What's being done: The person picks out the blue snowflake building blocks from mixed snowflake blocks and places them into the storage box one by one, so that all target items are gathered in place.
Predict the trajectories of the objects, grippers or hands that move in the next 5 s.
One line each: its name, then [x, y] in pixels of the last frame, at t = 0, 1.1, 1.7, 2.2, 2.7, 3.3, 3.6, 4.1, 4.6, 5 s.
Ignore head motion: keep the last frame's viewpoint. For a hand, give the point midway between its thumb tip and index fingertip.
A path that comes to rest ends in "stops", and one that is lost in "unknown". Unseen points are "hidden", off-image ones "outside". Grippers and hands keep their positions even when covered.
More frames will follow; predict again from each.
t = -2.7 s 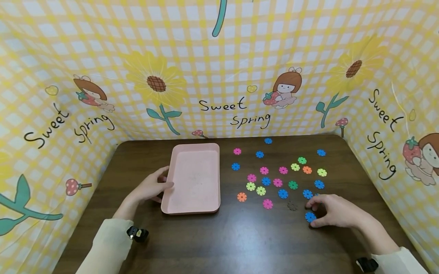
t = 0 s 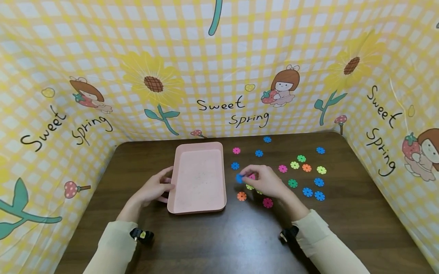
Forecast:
blue snowflake block: [239, 178] [190, 189] [192, 193] stops
right hand: [234, 177] [185, 187] [186, 193] [190, 181] [209, 163] [226, 162] stops

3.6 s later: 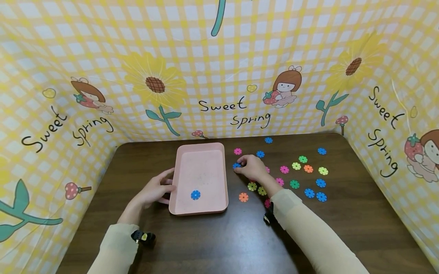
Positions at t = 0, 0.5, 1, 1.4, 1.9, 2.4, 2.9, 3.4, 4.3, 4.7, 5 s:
blue snowflake block: [237, 166] [237, 166] [237, 165] [237, 164] [225, 164] [205, 173] [199, 181] stops
right hand: [228, 165] [229, 166] [228, 165] [228, 164] [218, 163] [198, 170] [190, 179] [193, 180] [209, 173] [229, 172] [244, 173]

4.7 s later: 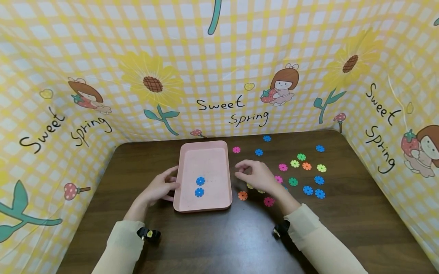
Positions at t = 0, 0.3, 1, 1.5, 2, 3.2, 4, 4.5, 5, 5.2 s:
blue snowflake block: [266, 179] [266, 179] [266, 178] [267, 179] [267, 179] [258, 180] [218, 175] [205, 171] stops
right hand: [228, 171] [242, 172] [257, 178] [258, 179] [258, 180] [249, 177] [212, 173] [198, 169] [194, 169] [194, 169]

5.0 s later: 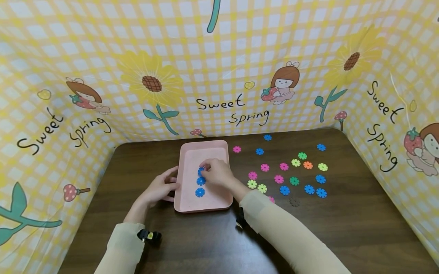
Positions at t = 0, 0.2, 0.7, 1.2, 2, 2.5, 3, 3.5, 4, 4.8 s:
blue snowflake block: [285, 190] [285, 190] [285, 190] [285, 190] [285, 190] [285, 190] [285, 191] [285, 190] [284, 190] [274, 184]
right hand: [194, 169] [194, 169] [196, 168] [207, 168] [252, 176] [274, 187] [275, 189] [275, 190] [275, 189] [265, 183]

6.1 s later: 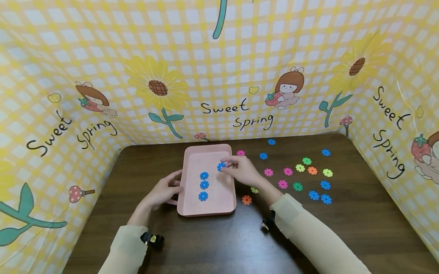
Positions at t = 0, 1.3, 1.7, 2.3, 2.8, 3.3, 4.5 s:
blue snowflake block: [222, 166] [204, 167] stops
right hand: [214, 165] [196, 165] [198, 163] [216, 154] [232, 151] [248, 150] [256, 157]

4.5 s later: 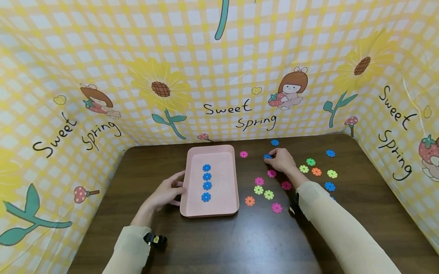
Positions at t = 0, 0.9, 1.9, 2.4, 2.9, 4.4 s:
blue snowflake block: [268, 157] [268, 156] [251, 155] [229, 158] [214, 160] [212, 161]
right hand: [259, 157] [260, 156] [244, 153] [223, 157] [208, 158] [208, 155]

